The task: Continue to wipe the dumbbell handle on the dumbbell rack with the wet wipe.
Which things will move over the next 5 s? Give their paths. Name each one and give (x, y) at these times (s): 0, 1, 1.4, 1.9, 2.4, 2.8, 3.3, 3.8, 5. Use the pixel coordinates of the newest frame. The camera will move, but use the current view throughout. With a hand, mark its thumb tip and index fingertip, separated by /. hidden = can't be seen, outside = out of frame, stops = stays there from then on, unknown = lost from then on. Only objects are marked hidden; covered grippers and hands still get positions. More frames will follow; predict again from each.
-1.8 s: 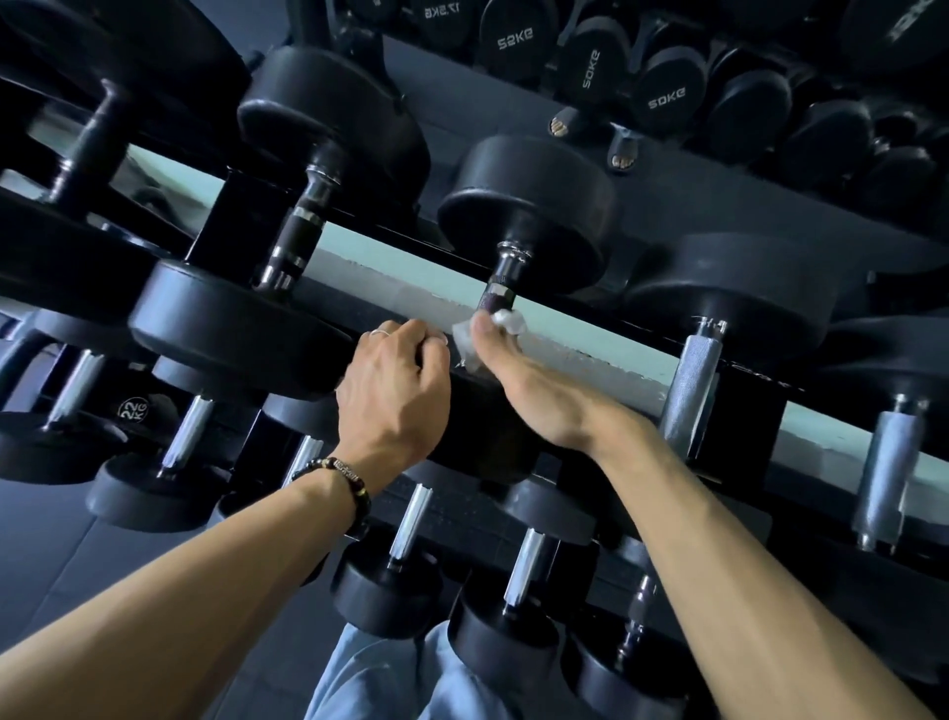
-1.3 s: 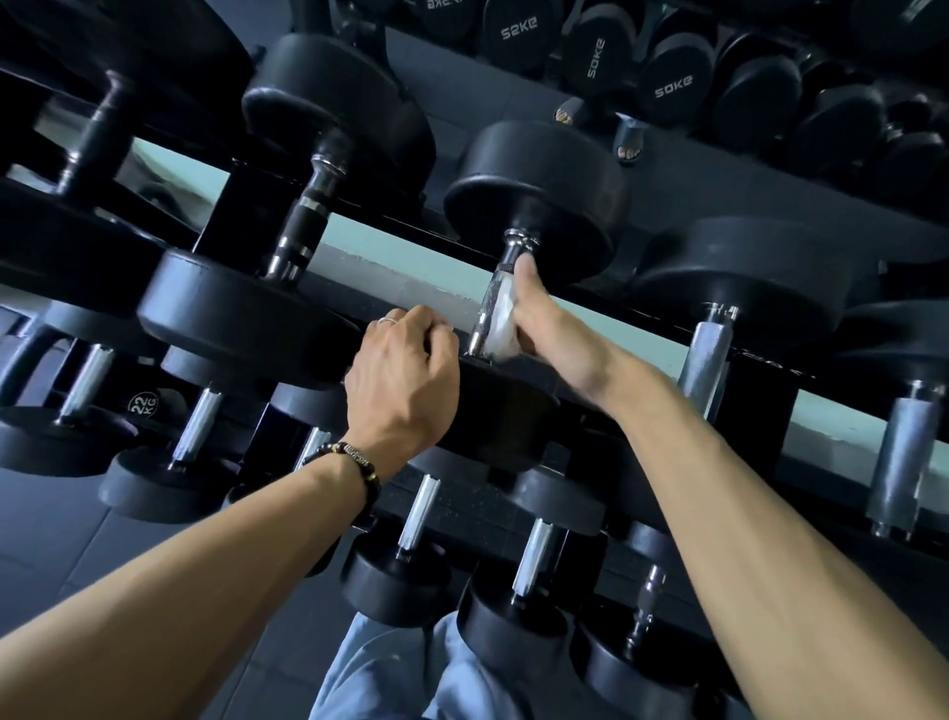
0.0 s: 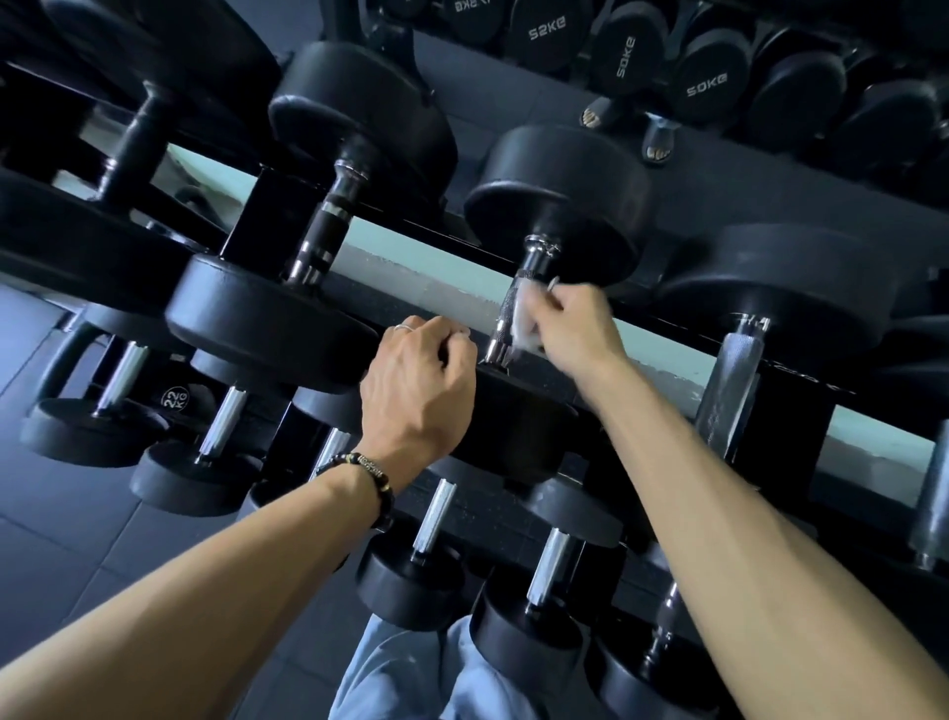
white wet wipe: (526, 315) (517, 346) (529, 325) (539, 287) (526, 351) (529, 350) (573, 307) (523, 249) (509, 316)
left hand: (453, 332)/(472, 342) (454, 331)/(472, 336) (453, 330)/(471, 344) (455, 331)/(472, 344) (453, 330)/(472, 342) (453, 330)/(473, 346) (455, 332)/(471, 343) (456, 330)/(462, 330) (505, 332)/(464, 334)
right hand: (527, 284)/(532, 334) (497, 336)/(507, 358) (528, 288)/(520, 325) (544, 274)/(526, 277) (538, 353)/(517, 342) (542, 349)/(527, 344) (594, 302)/(553, 290) (565, 294)/(500, 292) (563, 369)/(555, 342)

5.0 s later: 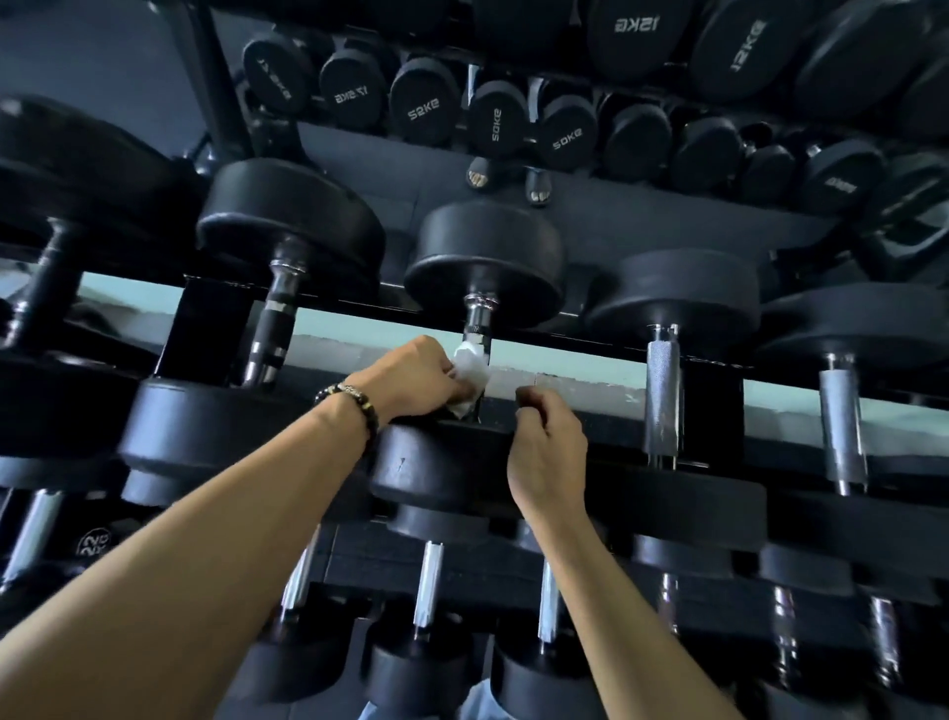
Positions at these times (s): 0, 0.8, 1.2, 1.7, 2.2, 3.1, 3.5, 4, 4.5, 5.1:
white wet wipe: (469, 371) (464, 369) (460, 355) (464, 335) (461, 371) (464, 387) (463, 377) (468, 342) (456, 368) (469, 333)
left hand: (467, 386)/(433, 397) (469, 373)/(442, 392) (476, 351)/(453, 385) (458, 334)/(463, 331) (457, 361)/(470, 373) (489, 379)/(464, 394) (487, 378)/(450, 391) (492, 343)/(471, 362) (479, 354)/(457, 383) (494, 335)/(480, 354)
right hand: (529, 407)/(514, 384) (514, 402)/(499, 396) (513, 405)/(497, 402) stops

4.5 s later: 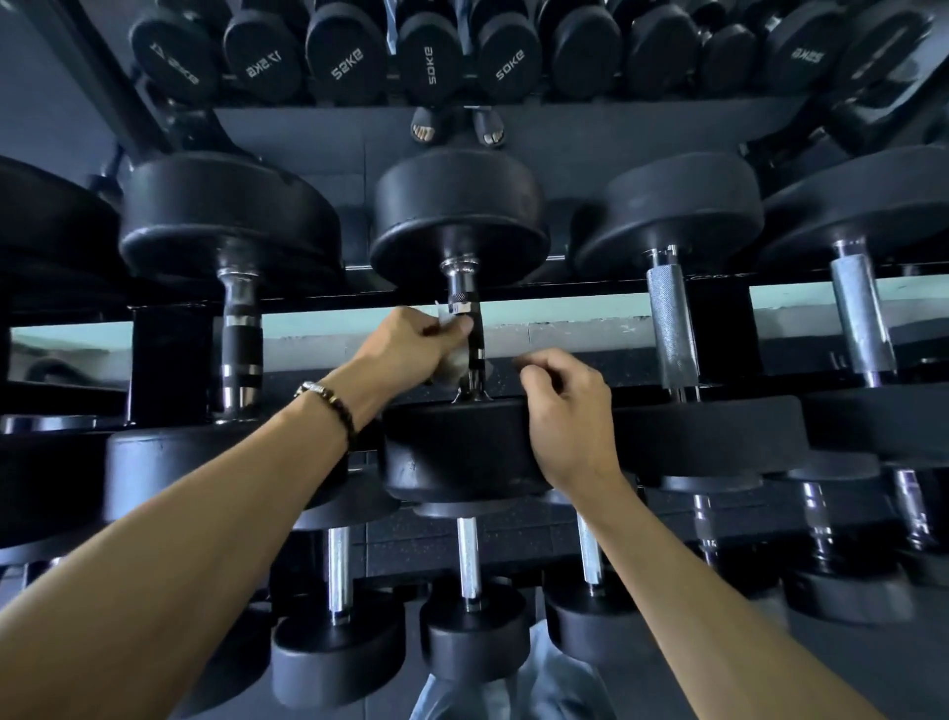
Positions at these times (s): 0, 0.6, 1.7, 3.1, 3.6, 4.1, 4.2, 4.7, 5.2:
white wet wipe: (449, 344) (454, 304) (454, 304) (401, 335) (308, 446) (169, 462) (122, 468) (228, 342) (238, 334)
left hand: (470, 323)/(453, 360) (482, 299)/(471, 323) (499, 319)/(492, 312) (407, 355)/(417, 317) (307, 457)/(303, 432) (123, 488)/(122, 482) (77, 478)/(81, 480) (179, 405)/(162, 366) (165, 394)/(177, 367)
right hand: (527, 371)/(503, 375) (527, 369)/(503, 373) (527, 374)/(506, 376) (517, 367)/(499, 367) (361, 404)/(346, 408) (262, 410)/(199, 432) (188, 413)/(156, 435) (255, 341)/(240, 339) (274, 339)/(228, 339)

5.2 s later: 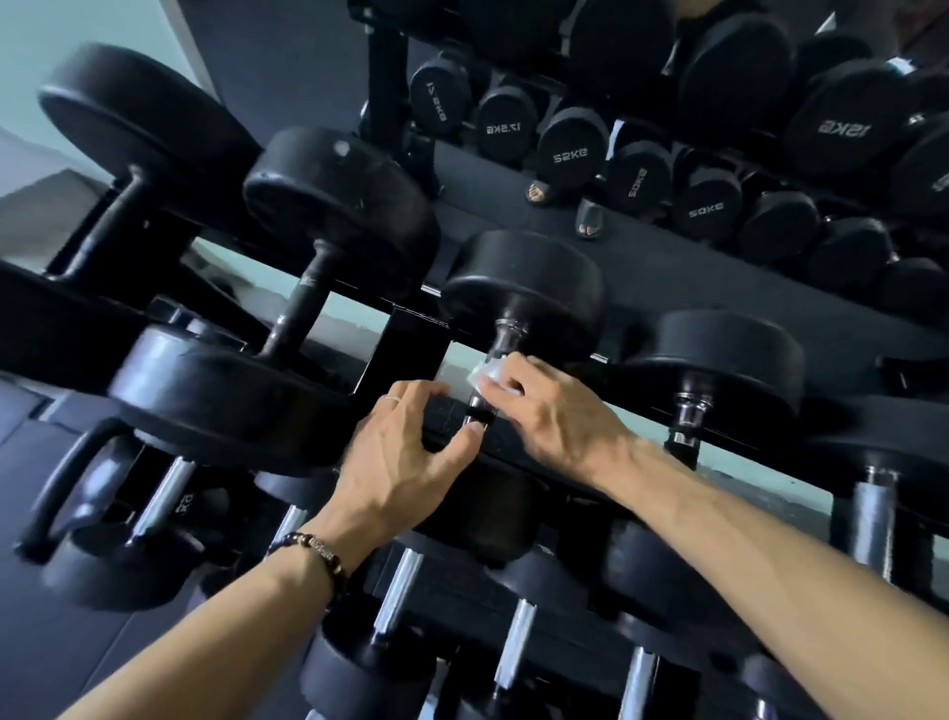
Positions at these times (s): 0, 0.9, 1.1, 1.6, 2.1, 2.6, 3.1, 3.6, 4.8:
white wet wipe: (494, 377) (476, 390) (497, 340) (471, 405) (494, 370) (494, 402) (515, 383) (490, 427) (501, 393)
left hand: (479, 423)/(450, 386) (478, 425)/(449, 386) (478, 425)/(448, 390) (475, 425)/(448, 401) (476, 425)/(449, 402) (476, 425)/(449, 405) (473, 427)/(451, 410) (471, 425)/(452, 416) (476, 425)/(458, 425)
right hand: (522, 395)/(482, 376) (517, 412)/(472, 391) (549, 365)/(495, 338) (525, 421)/(465, 426) (542, 401)/(484, 381) (510, 413)/(485, 383) (491, 410)/(478, 399) (483, 412)/(487, 445) (510, 381)/(504, 419)

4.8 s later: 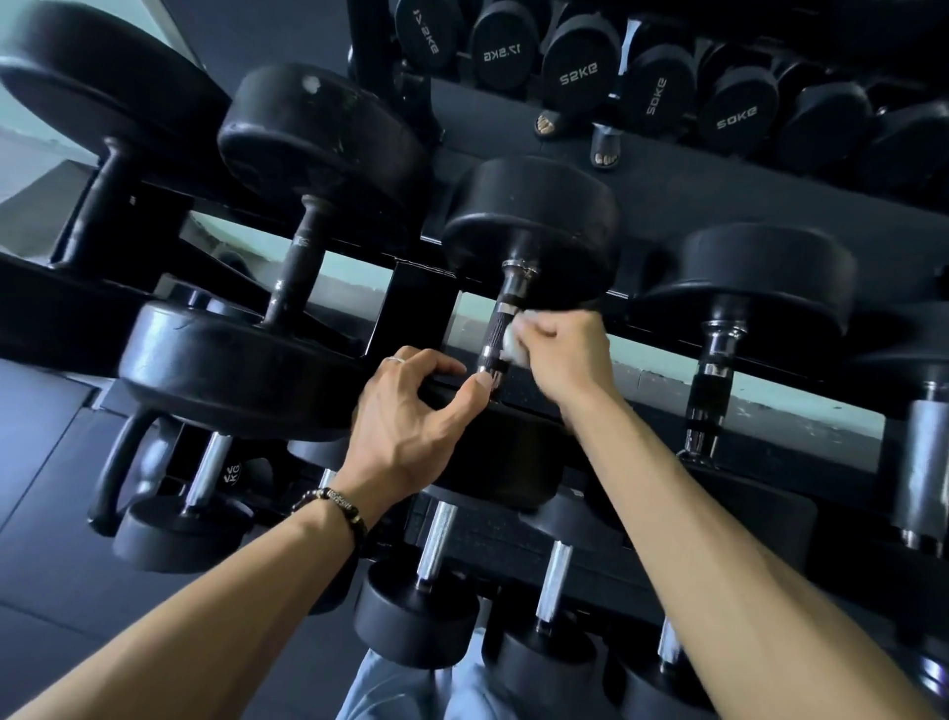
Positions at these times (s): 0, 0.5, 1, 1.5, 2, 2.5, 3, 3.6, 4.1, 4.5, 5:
white wet wipe: (515, 338) (517, 305) (516, 331) (521, 313) (509, 371) (528, 329) (489, 307) (473, 349) (478, 326) (485, 310) (483, 338)
left hand: (485, 372)/(471, 375) (483, 370)/(471, 373) (483, 372)/(473, 373) (483, 372)/(473, 376) (481, 371)/(471, 378) (484, 373)/(473, 380) (479, 369)/(463, 371) (480, 370)/(462, 367) (483, 370)/(462, 370) (482, 371)/(461, 367) (495, 373)/(472, 293)
right hand: (523, 325)/(519, 364) (533, 308)/(519, 331) (536, 319)/(533, 346) (533, 296)/(527, 321) (515, 387)/(490, 399) (527, 339)/(507, 343) (514, 322)/(492, 319) (527, 343)/(484, 347) (526, 312)/(491, 319) (525, 325)/(486, 326) (530, 356)/(514, 352)

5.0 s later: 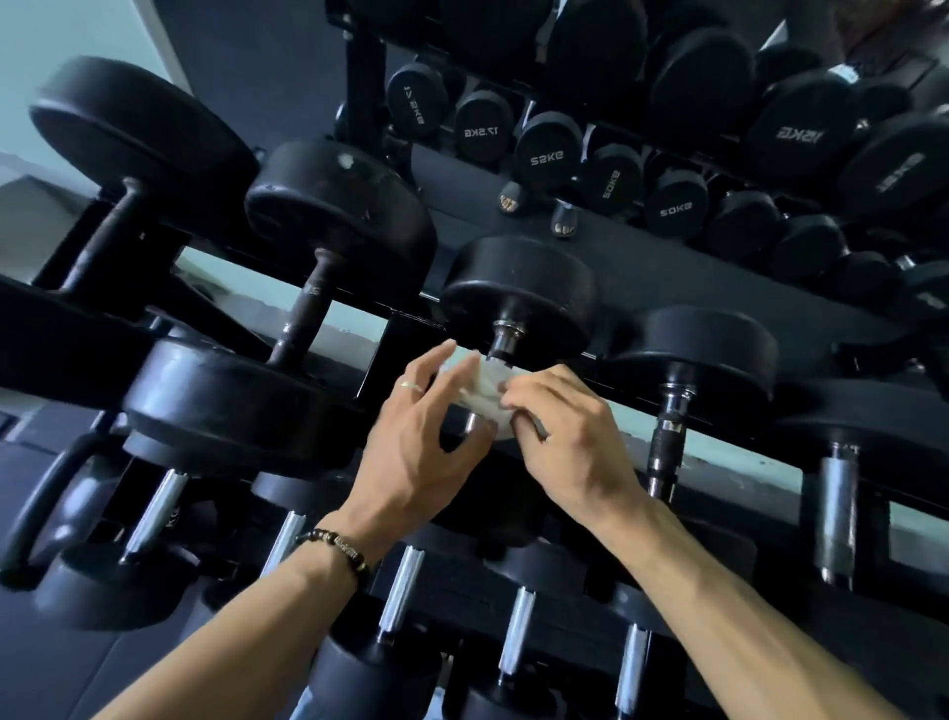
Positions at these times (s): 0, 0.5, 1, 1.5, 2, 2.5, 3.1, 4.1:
white wet wipe: (483, 389) (444, 353) (482, 360) (485, 347) (465, 402) (477, 377) (492, 351) (485, 397)
left hand: (494, 421)/(476, 349) (435, 338)/(433, 324) (499, 361)/(483, 357) (495, 345)/(486, 355) (487, 379)/(478, 401) (468, 372)/(484, 371) (495, 364)/(487, 364) (502, 368)/(484, 365)
right hand: (522, 406)/(510, 403) (525, 432)/(521, 420) (530, 440)/(510, 431) (531, 438)/(503, 439) (533, 439)/(502, 452) (535, 439)/(505, 449) (532, 437)/(506, 457) (534, 438)/(509, 463)

